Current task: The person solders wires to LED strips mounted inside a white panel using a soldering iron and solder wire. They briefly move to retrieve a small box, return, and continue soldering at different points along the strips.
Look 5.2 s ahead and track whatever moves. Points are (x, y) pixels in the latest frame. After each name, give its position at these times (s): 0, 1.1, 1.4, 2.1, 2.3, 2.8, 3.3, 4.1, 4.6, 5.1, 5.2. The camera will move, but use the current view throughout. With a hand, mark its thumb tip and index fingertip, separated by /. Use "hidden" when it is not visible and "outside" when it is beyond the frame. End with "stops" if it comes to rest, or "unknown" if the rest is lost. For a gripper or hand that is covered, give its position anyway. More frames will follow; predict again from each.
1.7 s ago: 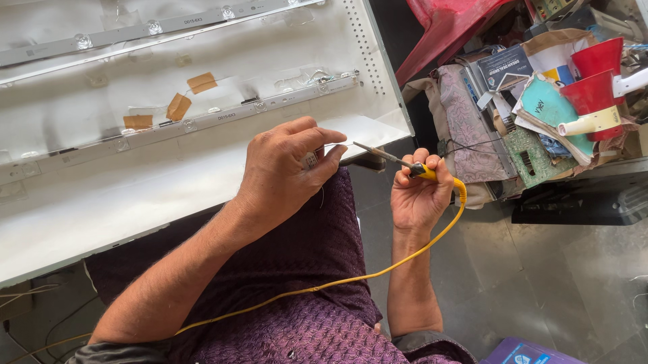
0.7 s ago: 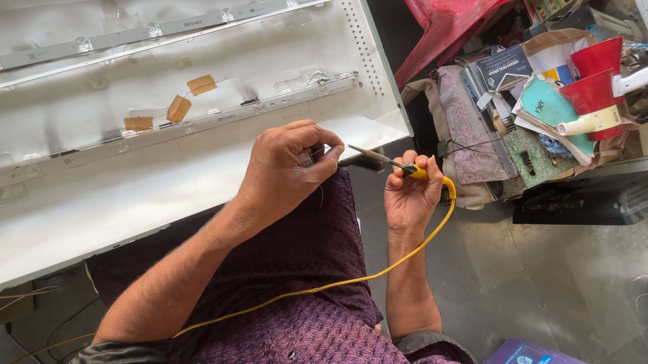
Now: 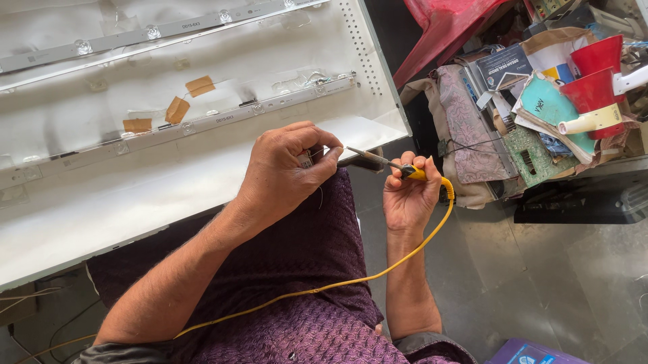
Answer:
yellow soldering iron: (407, 171) (405, 171) (405, 171) (449, 194) (530, 300) (417, 238) (298, 172) (158, 167) (175, 158) (179, 160) (181, 157)
small red and white solder wire box: (304, 159) (304, 159) (304, 160) (264, 166) (234, 176) (197, 202) outside hidden hidden hidden hidden
white charging cable: hidden hidden hidden hidden hidden hidden hidden (28, 258) outside outside outside
left hand: (336, 155)/(337, 151) (332, 155)/(335, 150) (332, 157)/(335, 153) (297, 157)/(295, 155) (267, 162)/(269, 163) (228, 178)/(237, 171) outside outside outside outside outside
right hand: (431, 159)/(418, 168) (429, 159)/(415, 168) (429, 159)/(415, 168) (488, 188)/(467, 200) (577, 290)/(559, 292) outside (339, 208)/(312, 148) (166, 196)/(158, 189) (178, 183)/(170, 179) (185, 186)/(172, 180) (191, 188)/(169, 179)

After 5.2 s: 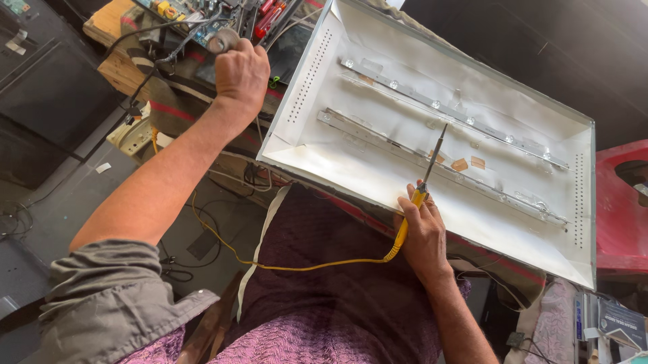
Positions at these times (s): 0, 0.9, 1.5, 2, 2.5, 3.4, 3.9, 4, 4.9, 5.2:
yellow soldering iron: (419, 194) (419, 189) (414, 159) (396, 138) (456, 180) (475, 211) (467, 215) (469, 216) (467, 214) (461, 213)
black smartphone: (288, 54) (288, 54) (288, 54) (288, 54) (288, 54) (288, 54) (288, 54) (288, 54) (288, 54) (293, 11)
white charging cable: (259, 131) (255, 137) (282, 94) (342, 196) (339, 229) (329, 243) (323, 243) (323, 242) (316, 241) (318, 242)
left hand: (252, 75)/(248, 59) (253, 94)/(255, 91) (282, 110)/(271, 111) (317, 234)/(310, 229) (266, 103)/(269, 105) (287, 63)/(267, 49) (281, 53)/(263, 29) (279, 53)/(261, 33) (264, 52)/(242, 40) (267, 41)/(253, 33)
right hand: (398, 213)/(402, 199) (391, 211)/(401, 197) (384, 178)/(391, 166) (366, 165)/(379, 151) (418, 195)/(429, 185) (440, 229)/(445, 220) (426, 229)/(435, 220) (427, 229)/(436, 221) (424, 227)/(433, 218) (420, 226)/(429, 215)

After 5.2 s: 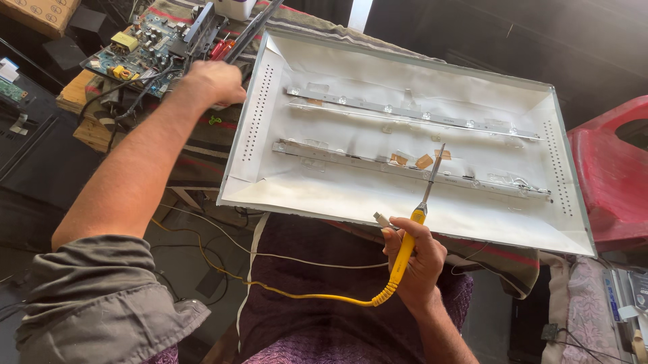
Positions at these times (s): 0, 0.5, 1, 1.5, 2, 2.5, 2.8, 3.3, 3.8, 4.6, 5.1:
yellow soldering iron: (418, 215) (417, 215) (385, 191) (366, 191) (374, 194) (396, 193) (402, 198) (398, 205) (400, 209) (387, 215) (376, 222)
small red and white solder wire box: (217, 105) (208, 120) (195, 142) (274, 225) (299, 218) (293, 213) (289, 205) (287, 210) (304, 217) (306, 224) (178, 170)
black smartphone: (244, 73) (214, 77) hidden (277, 188) (313, 181) (316, 187) (308, 184) (306, 180) (321, 180) (310, 171) (210, 134)
white charging cable: (304, 262) (299, 260) (279, 257) (274, 263) (290, 265) (303, 260) (307, 263) (299, 263) (323, 264) (311, 271) (210, 232)
left hand: (239, 95)/(227, 90) (209, 78)/(205, 70) (203, 98)/(189, 95) (284, 186)/(296, 161) (306, 184)/(293, 164) (289, 174)/(291, 154) (282, 160)/(281, 146) (275, 163)/(275, 145) (299, 166)/(292, 166) (304, 177)/(303, 161) (207, 131)/(211, 117)
right hand: (385, 233)/(391, 222) (379, 229)/(391, 218) (354, 200)/(357, 195) (329, 200)/(333, 192) (336, 213)/(344, 199) (366, 207)/(373, 189) (373, 211)/(375, 201) (365, 217)/(370, 207) (362, 220)/(367, 211) (350, 221)/(357, 217) (339, 234)/(351, 231)

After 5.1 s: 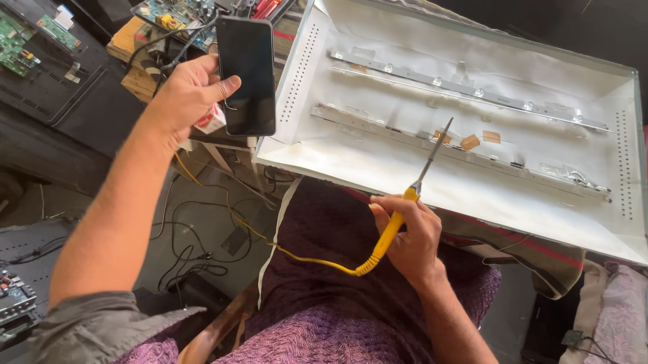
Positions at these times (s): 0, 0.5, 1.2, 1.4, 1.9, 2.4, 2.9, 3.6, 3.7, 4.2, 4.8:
yellow soldering iron: (411, 195) (425, 206) (438, 205) (454, 207) (505, 215) (448, 247) (488, 272) outside (638, 280) (616, 267) (595, 293)
small red and white solder wire box: (211, 119) (223, 64) (227, 107) (228, 122) (231, 168) (380, 263) (419, 282) hidden hidden hidden hidden
black smartphone: (246, 77) (254, 48) (265, 74) stops
white charging cable: (238, 182) (231, 158) (252, 165) stops
white backlight panel: (461, 121) (461, 121) (461, 121) (461, 121) (461, 121) (461, 121) (461, 121) (461, 121) (456, 125) (454, 121) (436, 123)
left hand: (242, 81)/(247, 66) (250, 43)/(243, 36) (255, 68)/(255, 62) (251, 78)/(253, 69) (241, 131)/(243, 118) (405, 217)/(426, 206) (456, 248)/(465, 251) (435, 226)/(433, 219) (411, 216)/(411, 205) (359, 190)/(370, 174) (329, 182)/(343, 166)
right hand: (370, 204)/(382, 201) (386, 217)/(397, 212) (399, 212)/(408, 209) (415, 209)/(426, 208) (469, 219)/(480, 215) (404, 253)/(417, 253) (441, 273)/(461, 276) (587, 262)/(611, 277) (576, 263)/(603, 265) (585, 250)/(587, 259) (559, 269)/(565, 276)

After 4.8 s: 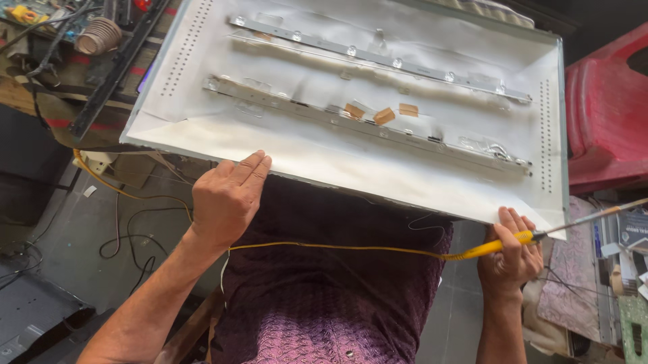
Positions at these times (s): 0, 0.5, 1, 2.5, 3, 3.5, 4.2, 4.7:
yellow soldering iron: (524, 238) (512, 239) (497, 256) (545, 210) (542, 198) (602, 232) (597, 267) (588, 265)
white backlight panel: (364, 93) (362, 98) (366, 114) stops
left hand: (257, 176)/(266, 158) (301, 204)/(294, 192) (428, 243)/(424, 236) (473, 192)/(468, 191) (480, 179)/(475, 181) (493, 171)/(489, 175) (501, 170)/(491, 175) (502, 173)/(491, 177)
right hand: (493, 220)/(498, 226) (477, 225)/(487, 231) (439, 256)/(466, 255) (503, 210)/(520, 208) (502, 201)/(518, 197) (583, 243)/(589, 218) (630, 292)/(609, 265) (614, 282)/(610, 272)

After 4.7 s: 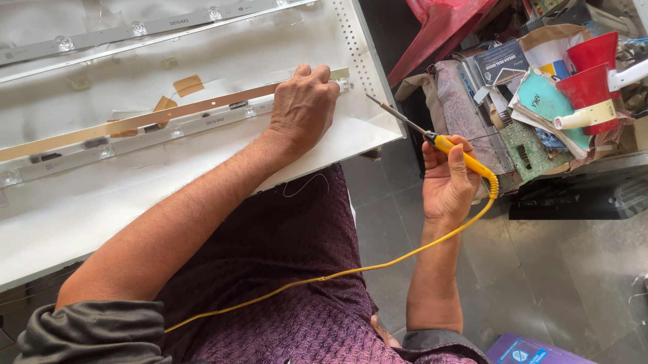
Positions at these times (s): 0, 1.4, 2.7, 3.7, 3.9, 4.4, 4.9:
yellow soldering iron: (438, 142) (412, 135) (400, 141) (404, 137) (405, 138) (412, 137) (411, 136)
left hand: (331, 92)/(324, 102) (330, 94)/(325, 104) (336, 95)/(334, 91) (334, 92)/(330, 96) stops
right hand: (461, 147)/(457, 138) (416, 138)/(425, 136) (400, 146)/(409, 146) (407, 143)/(416, 141) (408, 144)/(417, 142) (423, 143)/(430, 139) (425, 140)/(430, 138)

